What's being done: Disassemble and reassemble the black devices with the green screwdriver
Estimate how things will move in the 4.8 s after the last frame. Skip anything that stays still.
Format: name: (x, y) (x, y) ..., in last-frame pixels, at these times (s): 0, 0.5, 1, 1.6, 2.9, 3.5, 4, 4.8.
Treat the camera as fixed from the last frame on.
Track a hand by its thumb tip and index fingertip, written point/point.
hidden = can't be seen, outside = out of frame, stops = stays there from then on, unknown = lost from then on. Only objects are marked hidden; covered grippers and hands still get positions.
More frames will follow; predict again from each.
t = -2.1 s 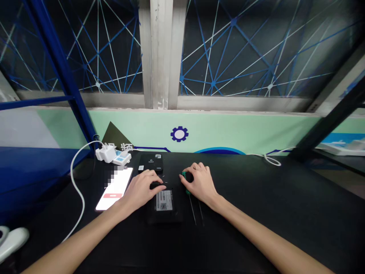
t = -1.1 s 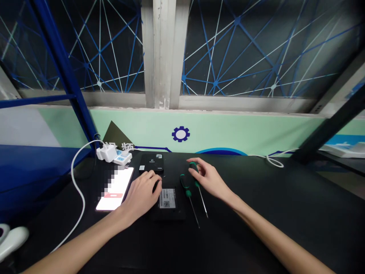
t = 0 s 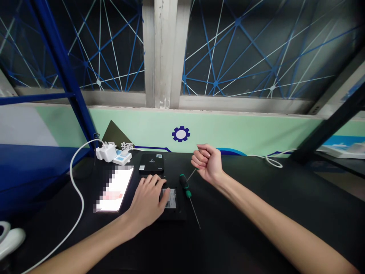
green and black screwdriver: (196, 169) (185, 165) (183, 164) (181, 163) (182, 168) (182, 167) (194, 164) (196, 191)
left hand: (168, 187)/(168, 183) (168, 188)/(168, 183) (170, 191)/(170, 183) (173, 191)/(171, 184) (173, 196)/(172, 187) (172, 194)/(171, 186) (173, 192)/(170, 187) (164, 184)/(163, 182)
right hand: (197, 146)/(212, 158) (187, 144)/(197, 153) (183, 145)/(194, 153) (178, 144)/(185, 151) (176, 151)/(185, 156) (175, 146)/(184, 154) (187, 146)/(188, 152) (182, 171)/(185, 174)

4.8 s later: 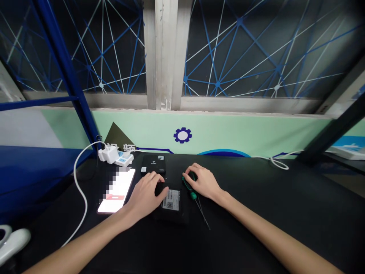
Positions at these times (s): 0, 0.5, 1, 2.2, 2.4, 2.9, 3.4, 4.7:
green and black screwdriver: (193, 196) (194, 200) (189, 202) stops
black device cover with white label: (172, 202) (172, 202) (171, 202) (177, 180) (176, 174) (162, 166) stops
left hand: (166, 186)/(164, 184) (160, 183)/(159, 185) (151, 181)/(156, 184) (155, 188)/(149, 198) (153, 190)/(147, 197) (153, 191)/(146, 199) (153, 191)/(145, 198) (151, 191)/(148, 201)
right hand: (184, 173)/(186, 176) (186, 180)/(190, 180) (176, 228)/(167, 190) (183, 197)/(189, 182) (180, 188)/(189, 178) (163, 178)/(173, 170) (166, 172)/(173, 167) (183, 197)/(184, 196)

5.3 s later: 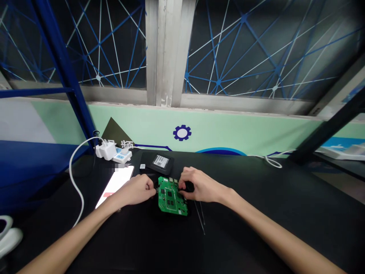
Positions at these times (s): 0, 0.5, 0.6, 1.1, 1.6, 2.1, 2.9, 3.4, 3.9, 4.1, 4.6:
green circuit board: (172, 196) (173, 193) (175, 191) (184, 175) (187, 174) (189, 174) (175, 193) (172, 194) (170, 198) (170, 199) (171, 202)
black device case shell: (169, 215) (167, 210) (166, 207) (171, 202) (171, 202) (170, 201) (164, 204) (167, 213) (169, 217) stops
right hand: (182, 193)/(184, 192) (181, 190)/(182, 191) (181, 188)/(182, 188) (184, 176)/(185, 178) (185, 174)/(186, 176) (186, 174)/(187, 176) (181, 190)/(182, 190) (181, 191)/(182, 190) (180, 193)/(180, 192) (181, 194)/(180, 193) (171, 177)/(170, 159)

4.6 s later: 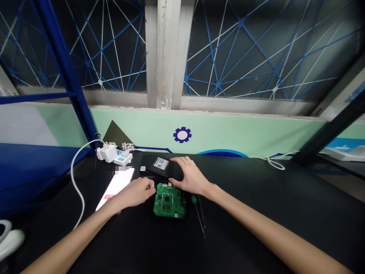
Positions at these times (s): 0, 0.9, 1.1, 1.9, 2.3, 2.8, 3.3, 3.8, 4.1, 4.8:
black device cover with white label: (161, 165) (174, 182) (175, 188) (172, 197) (171, 199) (170, 198) (170, 199) (169, 199) (170, 199) (171, 202)
left hand: (153, 190)/(149, 196) (152, 183)/(152, 187) (155, 179)/(158, 178) (159, 182)/(158, 183) (158, 182)/(159, 184) (160, 188)/(159, 182) (161, 213)/(161, 181) (160, 212)/(160, 181) (160, 212)/(160, 182) (161, 216)/(159, 185)
right hand: (171, 179)/(170, 162) (178, 200)/(175, 175) (180, 210)/(176, 181) (178, 224)/(171, 190) (178, 226)/(170, 191) (178, 224)/(170, 190) (178, 228)/(171, 190) (178, 228)/(171, 184) (178, 222)/(172, 185) (186, 196)/(180, 175)

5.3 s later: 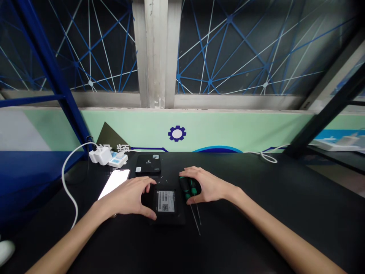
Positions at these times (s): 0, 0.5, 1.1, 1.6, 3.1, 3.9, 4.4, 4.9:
green and black screwdriver: (188, 196) (188, 187) (185, 168) (183, 171) (181, 171) (186, 165) (186, 171) (184, 173)
black device cover with white label: (167, 203) (167, 203) (167, 204) (167, 203) (169, 201) (169, 197) stops
black device case shell: (168, 221) (168, 222) (168, 222) (169, 221) (170, 219) (170, 213) stops
left hand: (157, 219)/(156, 186) (157, 218)/(157, 185) (157, 218)/(157, 185) (159, 217)/(157, 185) (160, 212)/(159, 182) (161, 206)/(158, 179) (161, 204)/(160, 180) (159, 195)/(163, 191)
right hand: (188, 206)/(179, 175) (187, 193)/(183, 168) (188, 167)/(199, 159) (185, 169)/(196, 165) (184, 170)/(190, 165) (189, 163)/(194, 157) (188, 164)/(191, 162) (185, 167)/(190, 165)

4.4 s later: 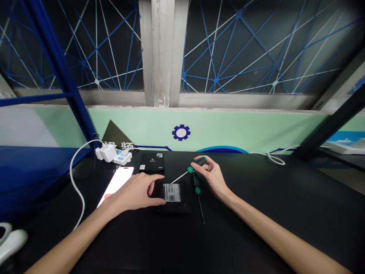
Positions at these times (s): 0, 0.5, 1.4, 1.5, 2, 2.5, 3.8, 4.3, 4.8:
green and black screwdriver: (190, 170) (188, 172) (187, 172) (187, 172) (187, 172) (186, 170) (184, 173) (190, 174) (197, 168)
left hand: (165, 202)/(164, 179) (163, 193)/(167, 189) (163, 195)/(169, 188) (163, 195)/(170, 188) (164, 194)/(169, 187) (163, 191)/(168, 189) (157, 184)/(163, 183) (159, 185)/(162, 179) (160, 186)/(162, 178)
right hand: (192, 164)/(195, 161) (189, 166)/(194, 164) (189, 166)/(193, 165) (189, 166)/(193, 165) (189, 166)/(194, 165) (189, 167)/(194, 164) (186, 169)/(192, 168) (190, 168)/(195, 167) (199, 163)/(204, 161)

